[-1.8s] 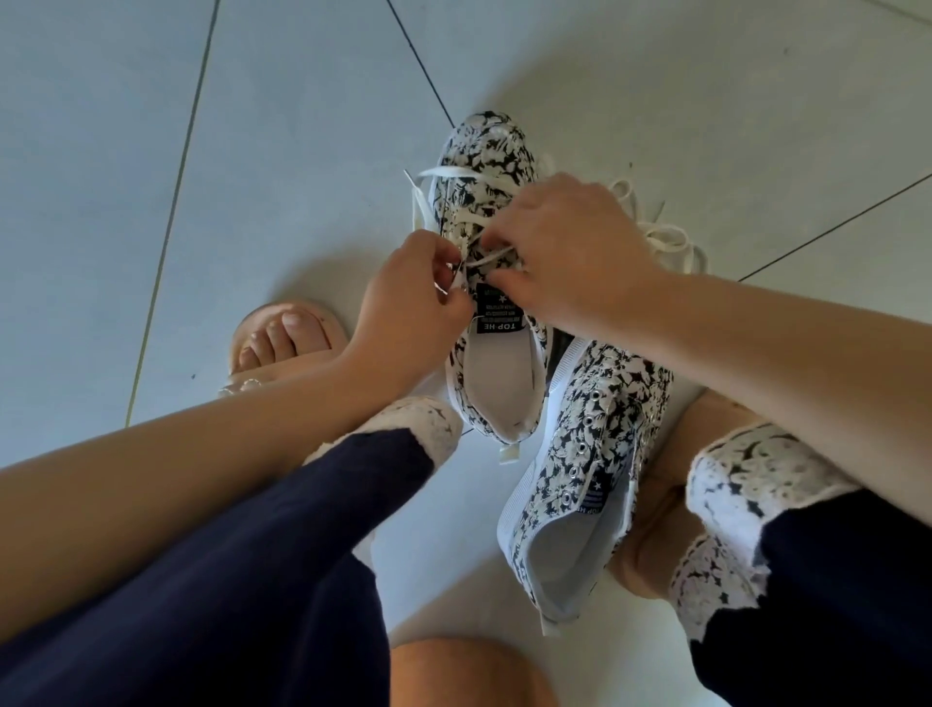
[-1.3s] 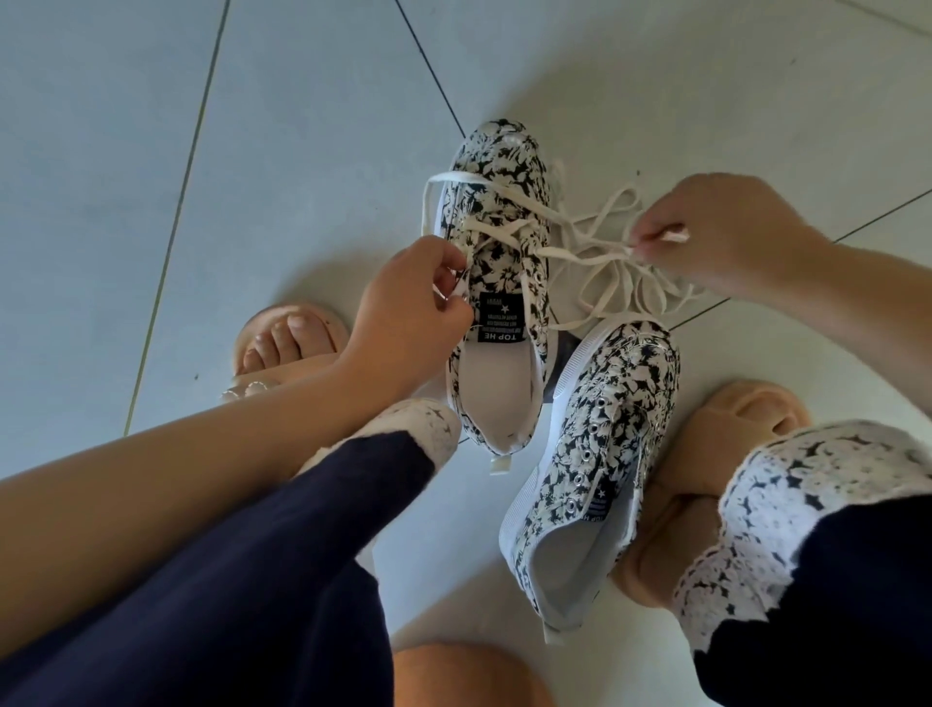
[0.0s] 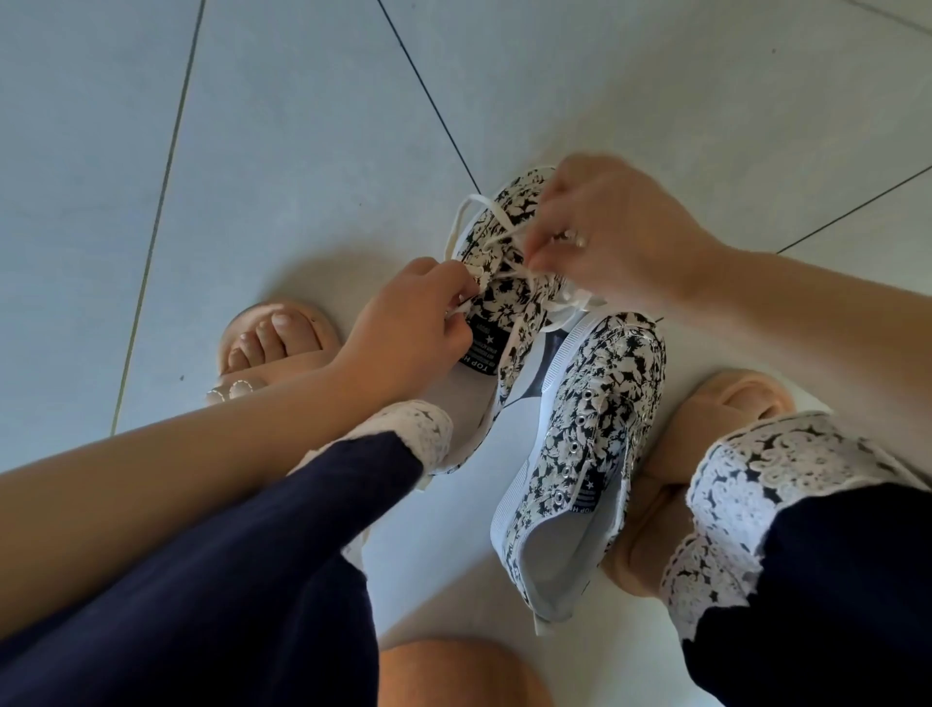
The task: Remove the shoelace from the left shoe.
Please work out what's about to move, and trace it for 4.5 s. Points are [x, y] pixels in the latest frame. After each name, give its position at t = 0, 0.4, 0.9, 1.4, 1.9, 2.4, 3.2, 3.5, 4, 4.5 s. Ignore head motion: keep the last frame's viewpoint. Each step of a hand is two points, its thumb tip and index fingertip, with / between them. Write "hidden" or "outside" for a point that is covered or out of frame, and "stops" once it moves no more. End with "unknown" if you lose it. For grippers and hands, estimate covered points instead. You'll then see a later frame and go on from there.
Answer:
old off-white shoelace: [513, 241] [524, 256] [514, 251] [560, 213] [497, 234] [494, 241] [505, 246] [507, 246] [539, 230] [479, 229]
right hand: [521, 255]/[514, 254] [559, 276]/[534, 240] [494, 207]/[495, 213] [635, 56]/[648, 95] [511, 267]/[500, 261] [529, 280]/[507, 259] [549, 298]/[516, 276] [549, 269]/[521, 255] [611, 132]/[600, 133] [499, 265]/[499, 252]

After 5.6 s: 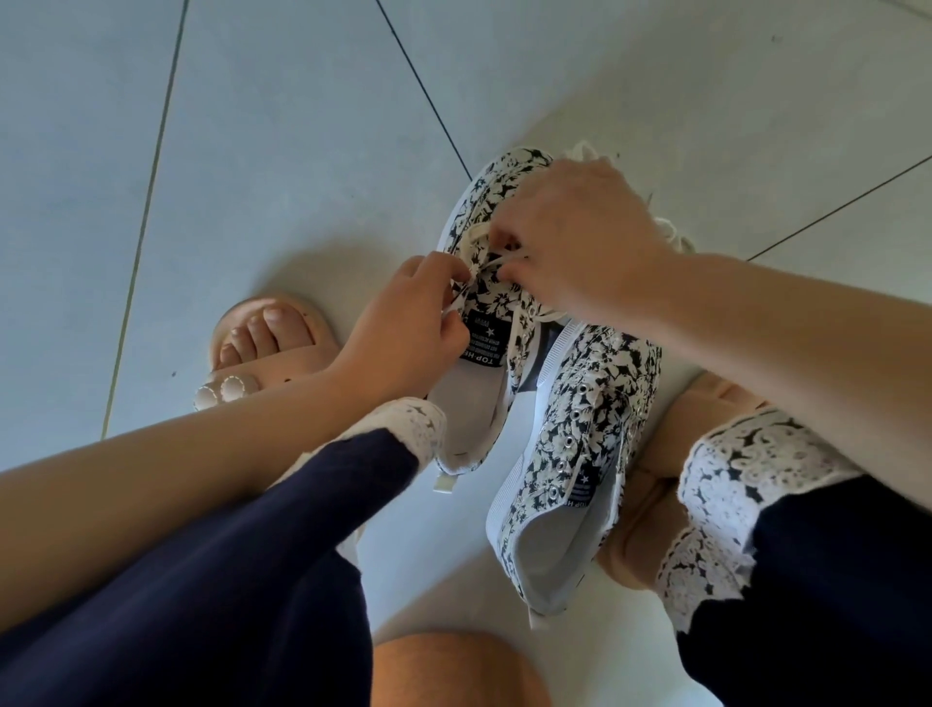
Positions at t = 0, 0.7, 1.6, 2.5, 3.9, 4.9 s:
black and white floral sneaker: [486, 309] [489, 306] [491, 307] [498, 315] [464, 299] [460, 308]
old off-white shoelace: [484, 251] [492, 250] [553, 243] [564, 278] [509, 247] [556, 265]
left hand: [450, 309]/[468, 274] [449, 308]/[469, 271] [447, 304]/[466, 269] [451, 309]/[473, 280] [414, 290]/[432, 259] [416, 293]/[428, 263]
right hand: [489, 257]/[491, 227] [504, 253]/[494, 235] [665, 241]/[647, 240] [659, 334]/[660, 334] [523, 228]/[524, 219] [689, 336]/[698, 334]

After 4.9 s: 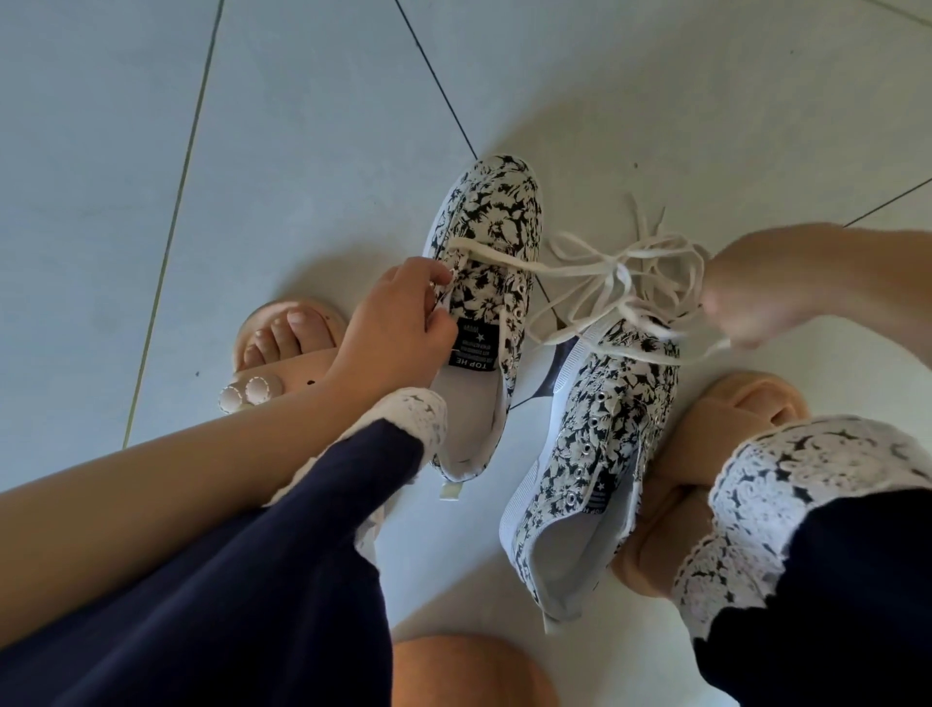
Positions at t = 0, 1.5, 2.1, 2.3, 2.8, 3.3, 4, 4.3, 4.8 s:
black and white floral sneaker: [481, 313] [490, 335] [492, 339] [491, 343] [491, 343] [487, 345] [485, 353] [501, 340] [490, 353]
old off-white shoelace: [575, 273] [479, 269] [532, 287] [486, 273] [590, 186] [553, 140] [452, 238] [650, 124] [467, 253]
left hand: [438, 299]/[450, 269] [460, 318]/[469, 290] [461, 323]/[472, 300] [463, 325]/[470, 298] [456, 319]/[469, 298] [454, 319]/[469, 292] [459, 324]/[473, 294] [467, 317]/[482, 292] [469, 325]/[480, 296]
right hand: [707, 345]/[717, 343] [461, 259]/[465, 241] [553, 216]/[559, 226] [459, 275]/[470, 240] [611, 138]/[618, 149] [547, 142]/[554, 144] [464, 235]/[478, 242] [629, 101]/[629, 128] [479, 236]/[482, 263]

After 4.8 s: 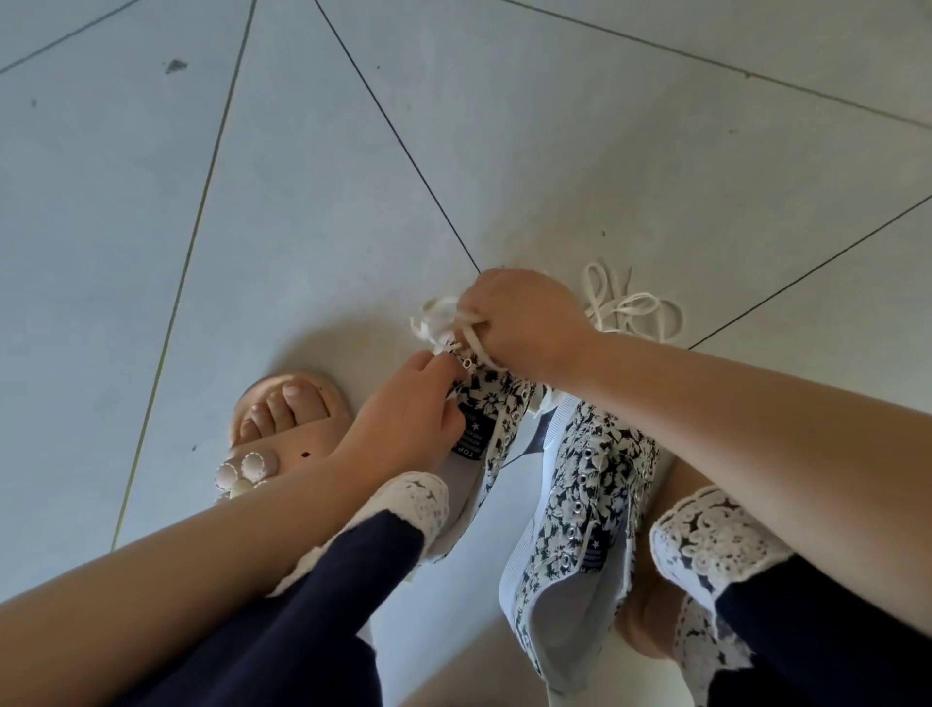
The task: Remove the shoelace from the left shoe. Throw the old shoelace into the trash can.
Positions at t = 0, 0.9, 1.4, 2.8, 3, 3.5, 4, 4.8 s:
black and white floral sneaker: [481, 411] [456, 376] [457, 374] [458, 354] stops
old off-white shoelace: [451, 324] [601, 283] [587, 301] hidden hidden hidden hidden hidden
loose bundled off-white shoelace: [629, 309] [629, 309] [579, 346] hidden hidden hidden hidden hidden
left hand: [456, 391]/[466, 362] [421, 361]/[431, 336] [440, 351]/[453, 332] unknown
right hand: [462, 307]/[465, 333] [600, 284]/[594, 283] [605, 335]/[597, 277] unknown

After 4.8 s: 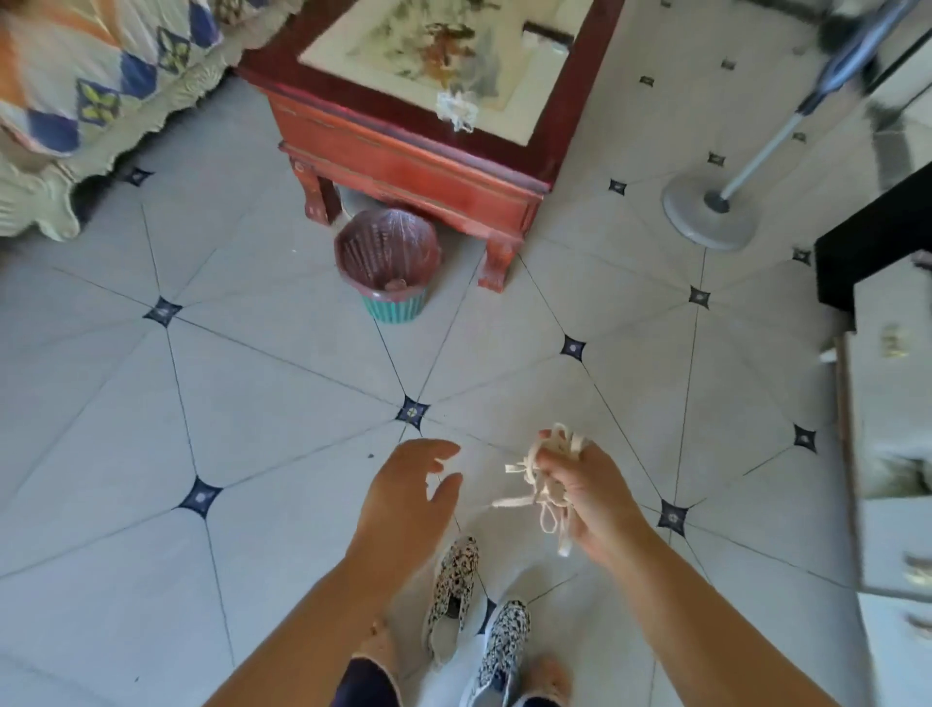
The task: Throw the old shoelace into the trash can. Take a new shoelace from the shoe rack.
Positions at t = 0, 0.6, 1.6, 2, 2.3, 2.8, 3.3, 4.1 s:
old off-white shoelace: [548, 481] [465, 272] [365, 80] [331, 63] [331, 63] hidden hidden hidden
loose bundled off-white shoelace: [548, 484] [465, 276] [366, 83] [333, 65] [333, 65] hidden hidden hidden
left hand: [455, 467]/[461, 441] [317, 294]/[324, 268] [283, 46]/[289, 46] [285, 43]/[293, 44] [311, 42]/[320, 47] [434, 63]/[446, 73] [640, 306]/[662, 317] outside
right hand: [530, 467]/[532, 461] [448, 266]/[454, 273] [358, 82]/[376, 88] [379, 109]/[388, 116] [390, 116]/[396, 121] [488, 163]/[498, 161] [638, 447]/[664, 441] outside

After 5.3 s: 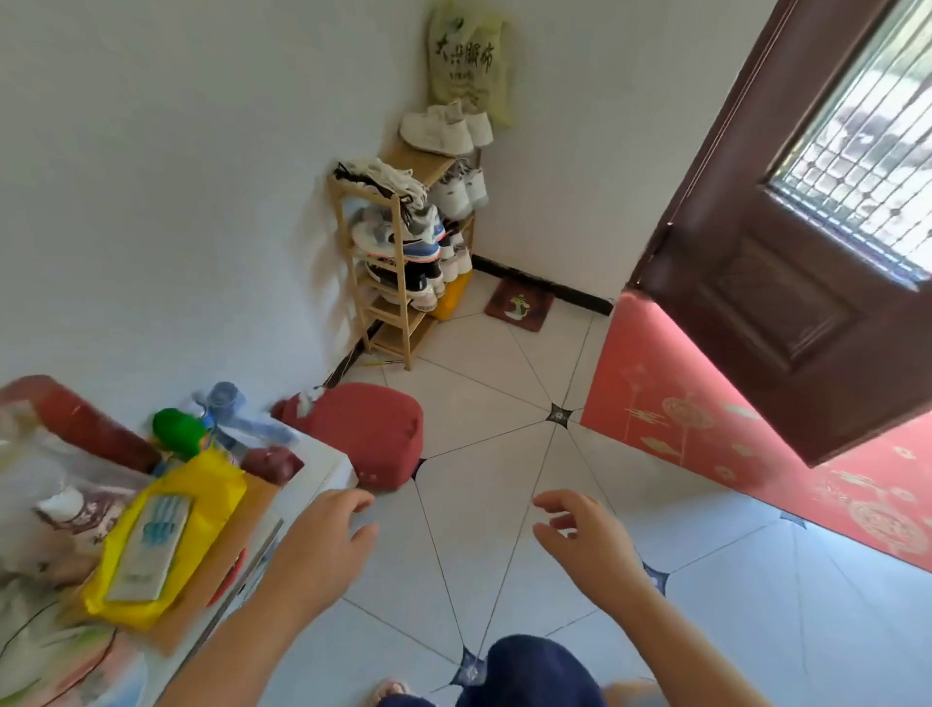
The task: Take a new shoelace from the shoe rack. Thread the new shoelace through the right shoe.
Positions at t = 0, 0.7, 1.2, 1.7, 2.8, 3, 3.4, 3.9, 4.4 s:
new white shoelace bundle: hidden hidden hidden hidden [367, 148] [367, 129] [377, 118] [471, 166] [603, 271]
left hand: [375, 501]/[371, 473] [492, 281]/[485, 275] [470, 192]/[465, 189] [437, 159]/[430, 160] [379, 158]/[371, 160] [369, 141]/[359, 140] [371, 118]/[367, 107] [467, 172]/[460, 174] [606, 278]/[609, 279]
right hand: [533, 521]/[526, 498] [574, 274]/[564, 267] [532, 187]/[525, 183] [472, 146]/[461, 148] [372, 150]/[365, 148] [373, 132]/[362, 125] [386, 125]/[367, 112] [472, 164]/[466, 165] [615, 280]/[608, 270]

